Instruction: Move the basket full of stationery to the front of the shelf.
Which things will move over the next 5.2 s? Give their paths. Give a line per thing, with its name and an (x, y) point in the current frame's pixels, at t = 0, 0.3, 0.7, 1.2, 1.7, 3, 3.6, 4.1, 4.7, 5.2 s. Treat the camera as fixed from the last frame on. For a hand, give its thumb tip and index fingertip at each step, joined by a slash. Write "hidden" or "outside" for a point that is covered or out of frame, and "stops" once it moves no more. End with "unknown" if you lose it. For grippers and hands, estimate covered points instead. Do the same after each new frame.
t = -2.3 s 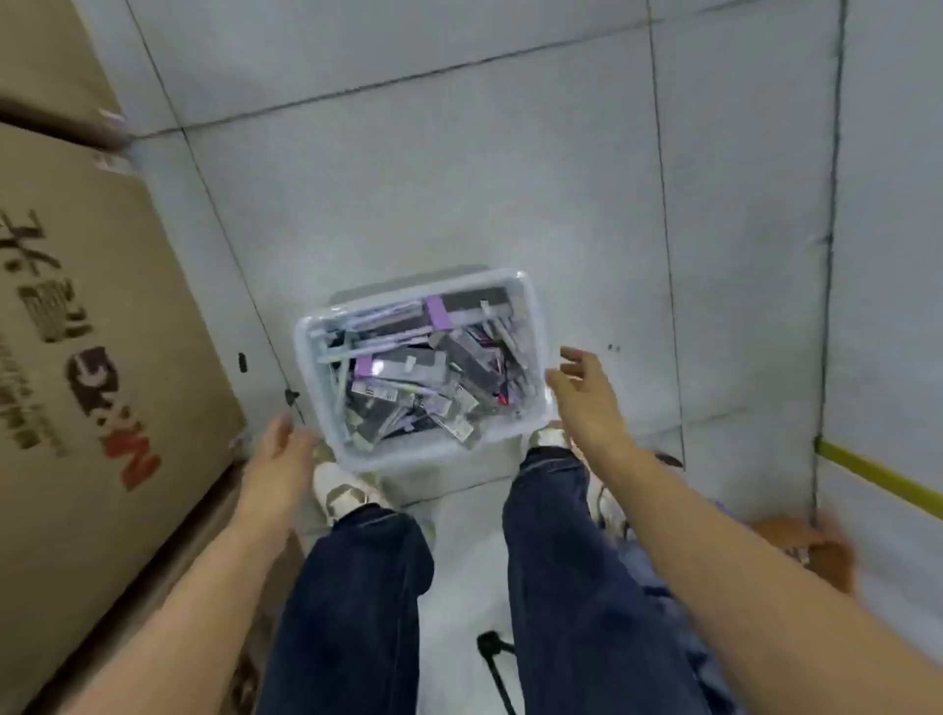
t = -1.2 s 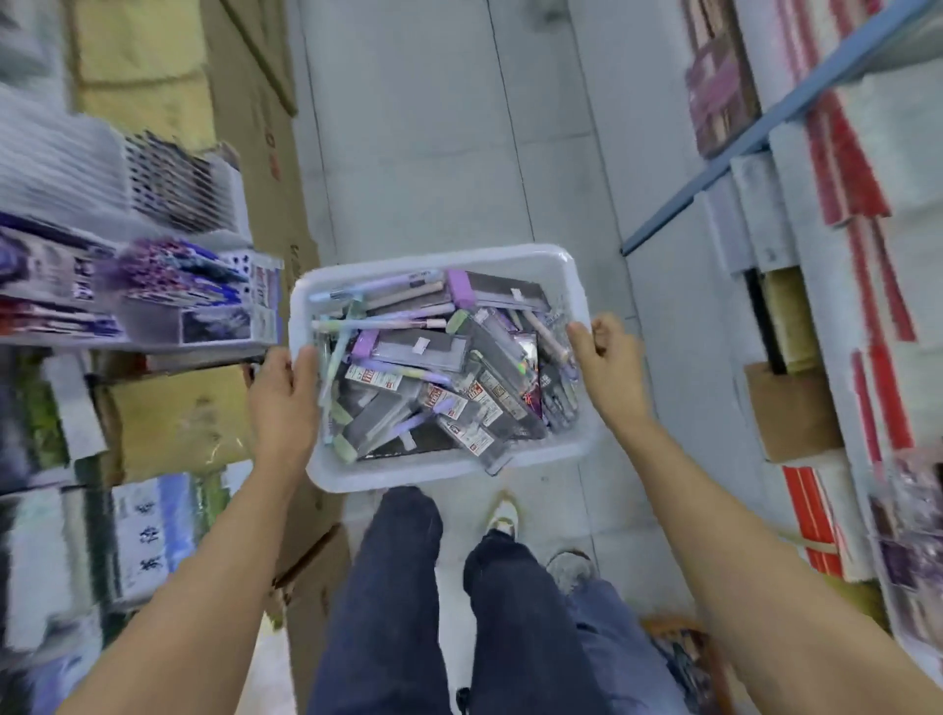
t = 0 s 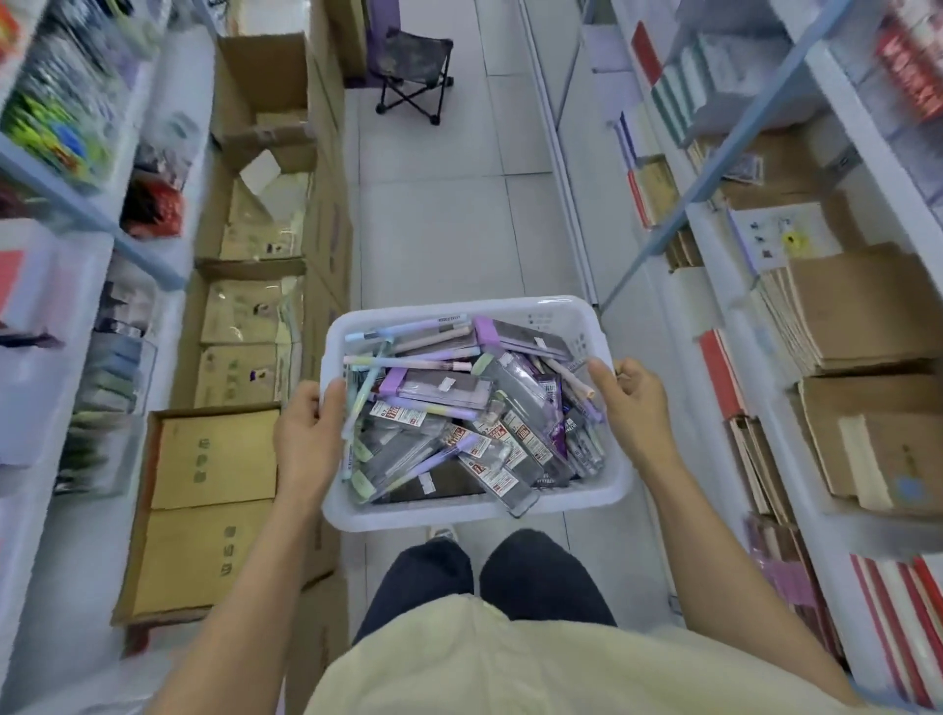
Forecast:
white plastic basket of stationery: (474, 413) (464, 219) (445, 44) outside outside outside outside outside (517, 36) (516, 69)
left hand: (335, 377)/(334, 409) (348, 180)/(345, 220) (345, 14)/(345, 55) outside outside outside outside outside (521, 17)/(513, 14) (518, 46)/(512, 49)
right hand: (589, 358)/(592, 386) (565, 177)/(569, 204) (526, 6)/(529, 29) outside outside outside outside outside (532, 59)/(526, 57) (531, 92)/(523, 95)

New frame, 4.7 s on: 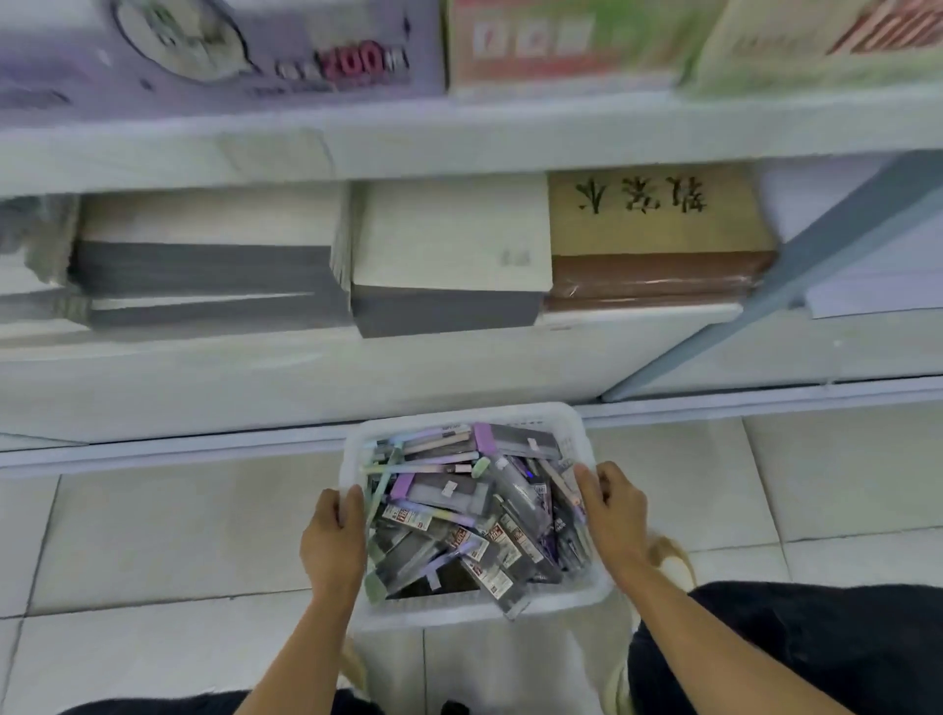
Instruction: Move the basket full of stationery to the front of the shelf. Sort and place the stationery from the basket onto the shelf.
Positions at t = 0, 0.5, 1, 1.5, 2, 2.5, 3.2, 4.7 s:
white plastic basket of stationery: (474, 516) (461, 522) (460, 601) stops
purple Kuromi lead case: (441, 491) (441, 491) (441, 491) (441, 491) (445, 491) (477, 467) (395, 529) (477, 73)
green-capped lead case: hidden (505, 479) (493, 472) (496, 472) (398, 521) (416, 508) hidden hidden
green-capped lead case: hidden hidden hidden hidden hidden (473, 474) (398, 544) outside
left hand: (350, 490)/(349, 523) (374, 487)/(378, 506) (430, 516)/(433, 487) (449, 491)/(458, 488) (394, 502)/(406, 504) (429, 490)/(435, 493) (406, 512)/(411, 518) unknown
right hand: (577, 467)/(585, 491) (564, 460)/(568, 482) (497, 493)/(502, 486) (494, 484)/(497, 466) (476, 505)/(461, 471) (490, 478)/(485, 470) (463, 543)/(471, 510) unknown

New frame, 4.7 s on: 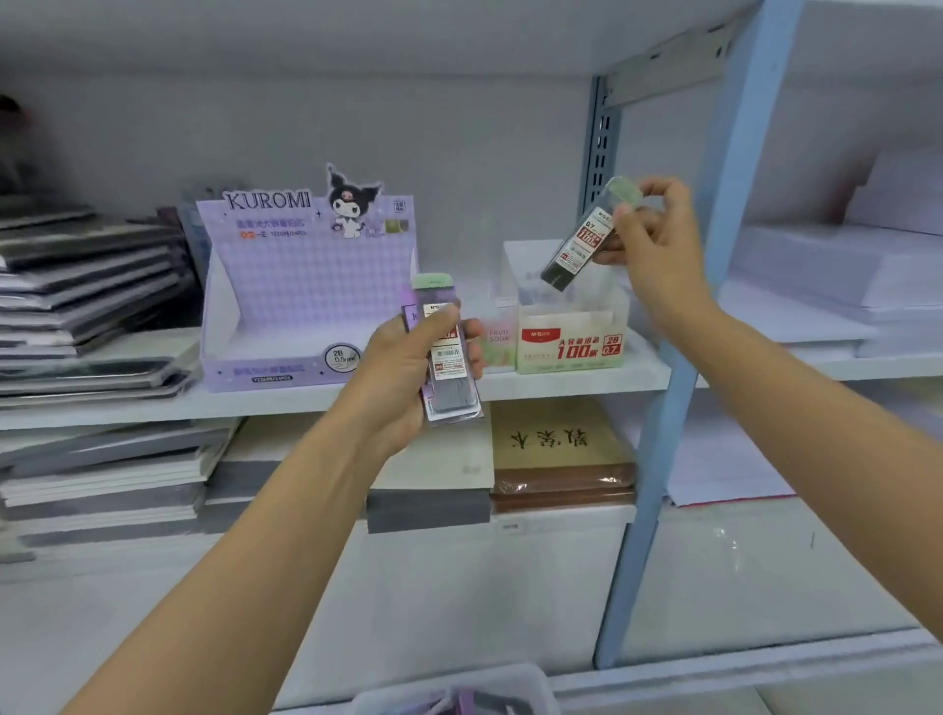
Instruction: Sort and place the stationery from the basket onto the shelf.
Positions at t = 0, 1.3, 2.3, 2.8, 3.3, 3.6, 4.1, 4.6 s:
purple Kuromi lead case: (427, 361) (447, 305) (447, 302) (424, 306) (279, 220) (255, 272) (246, 286) (244, 289)
green-capped lead case: hidden hidden (422, 276) (399, 282) (172, 356) (162, 380) stops
green-capped lead case: (445, 346) (500, 233) (521, 272) hidden hidden hidden hidden hidden
green-capped lead case: (589, 234) (524, 266) hidden hidden hidden hidden hidden hidden
left hand: (457, 311)/(464, 313) (450, 278)/(486, 275) (469, 290)/(471, 272) (441, 281)/(455, 281) (179, 318)/(214, 333) (170, 343)/(204, 360) (166, 339)/(205, 361) (175, 338)/(206, 354)
right hand: (622, 208)/(629, 197) (521, 195)/(520, 194) (525, 241)/(519, 223) (425, 262)/(421, 260) (295, 188)/(295, 177) (249, 246)/(246, 237) (231, 254)/(232, 253) (237, 262)/(236, 266)

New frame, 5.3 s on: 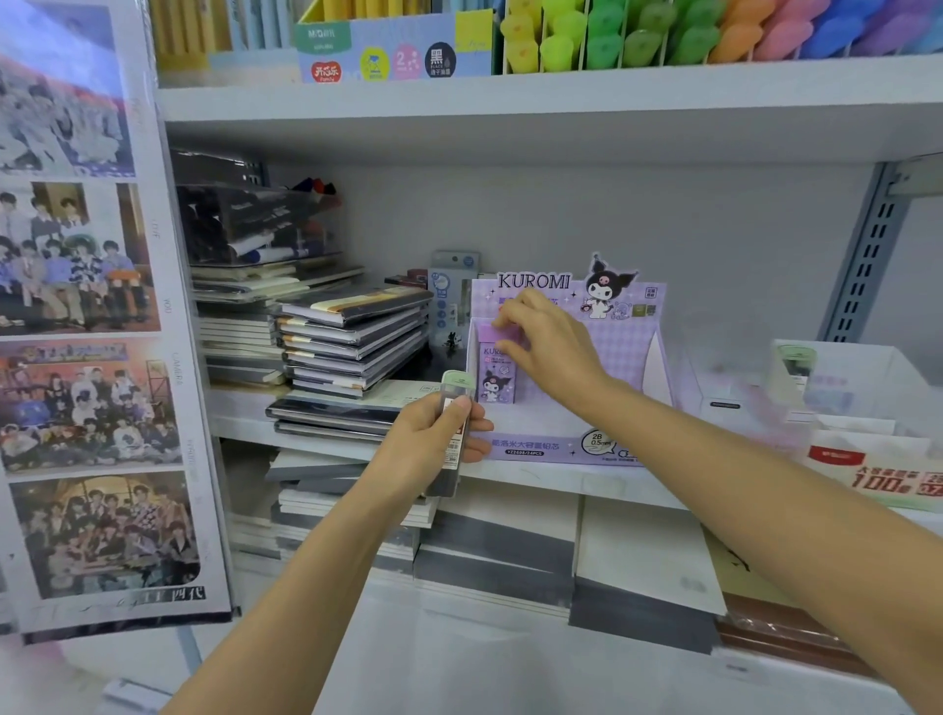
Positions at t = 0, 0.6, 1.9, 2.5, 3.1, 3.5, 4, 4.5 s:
green-capped lead case: (449, 432) (639, 346) (834, 395) hidden hidden hidden hidden hidden
left hand: (463, 396)/(482, 415) (644, 387)/(629, 362) (741, 508)/(766, 457) outside outside outside outside outside
right hand: (499, 342)/(500, 329) (669, 290)/(658, 298) (834, 368)/(819, 381) outside outside outside outside outside

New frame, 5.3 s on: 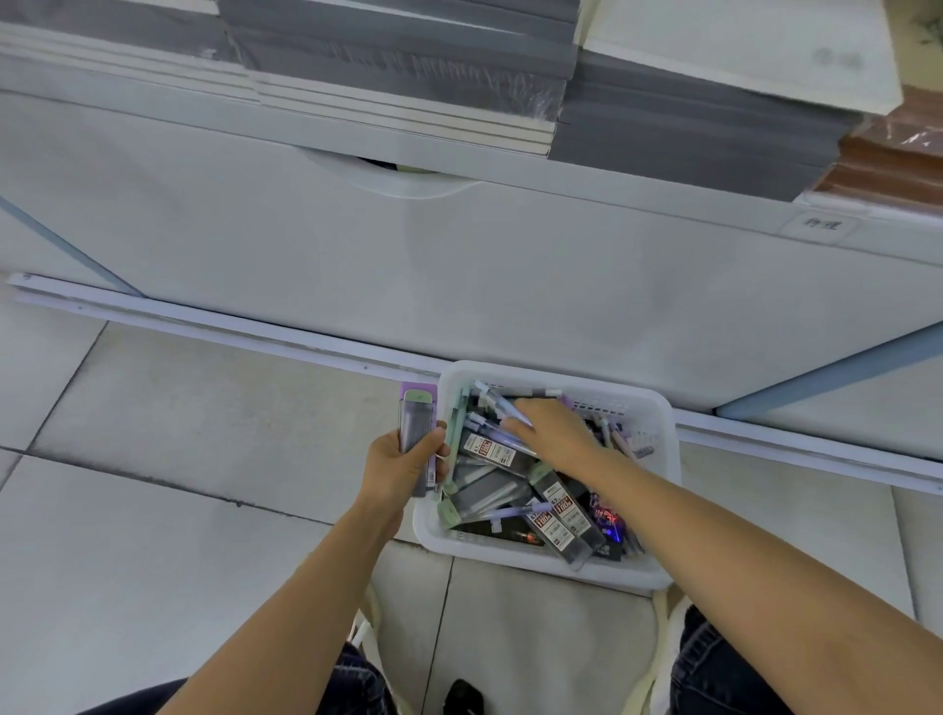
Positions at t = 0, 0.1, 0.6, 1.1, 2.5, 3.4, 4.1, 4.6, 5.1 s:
purple Kuromi lead case: (417, 427) (418, 428) (484, 411) (494, 333) hidden hidden hidden hidden hidden
green-capped lead case: (417, 442) (420, 442) (488, 426) (507, 370) hidden hidden hidden hidden hidden
blue-purple mechanical pencil: (505, 407) (523, 402) (537, 363) (635, 272) hidden hidden hidden hidden hidden
pink-green mechanical pencil: hidden hidden (510, 404) (536, 316) hidden hidden hidden hidden hidden
pale pink mechanical pencil: hidden hidden (521, 430) (556, 343) hidden hidden hidden hidden hidden
left hand: (441, 430)/(442, 435) (444, 429)/(447, 435) (536, 432)/(528, 422) (566, 345)/(561, 355) unknown
right hand: (503, 422)/(520, 436) (513, 411)/(525, 430) (517, 378)/(493, 396) (640, 243)/(584, 270) unknown

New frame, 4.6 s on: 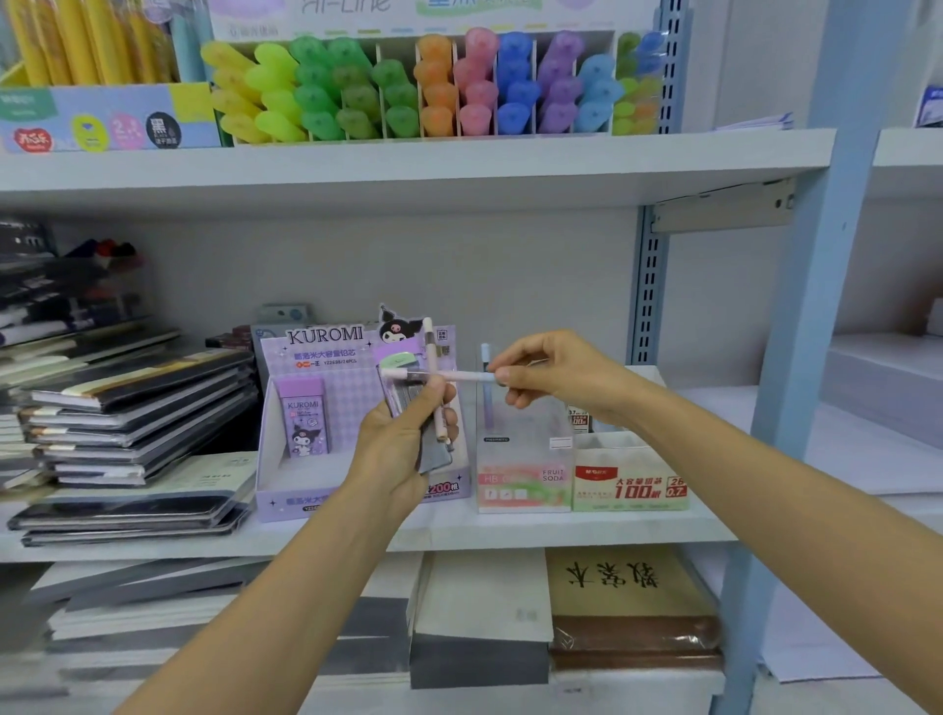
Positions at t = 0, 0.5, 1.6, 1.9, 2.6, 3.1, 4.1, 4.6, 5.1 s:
purple Kuromi lead case: (407, 383) (452, 374) (422, 372) (409, 375) (417, 382) (426, 383) (494, 381) (413, 365) (328, 348)
green-capped lead case: (415, 411) (450, 396) (422, 399) (408, 406) (413, 413) (421, 417) (481, 423) (370, 436) (125, 509)
pink-green mechanical pencil: (449, 376) (524, 298) (519, 325) (516, 351) (503, 379) (492, 383) stops
pale pink mechanical pencil: (435, 380) (481, 376) (453, 372) (438, 379) (445, 384) (455, 390) (525, 398) (424, 409) (197, 446)
left hand: (442, 380)/(447, 385) (490, 379)/(493, 389) (462, 374)/(464, 381) (442, 380)/(445, 383) (446, 390)/(451, 391) (455, 397)/(460, 396) (526, 415)/(524, 406) (416, 433)/(417, 420) (181, 483)/(203, 481)
right hand: (498, 374)/(490, 372) (529, 311)/(521, 348) (544, 274)/(544, 273) (521, 311)/(535, 312) (500, 351)/(512, 336) (482, 309)/(483, 314) (506, 336)/(495, 331) (431, 327)/(422, 328) (357, 299)/(350, 299)

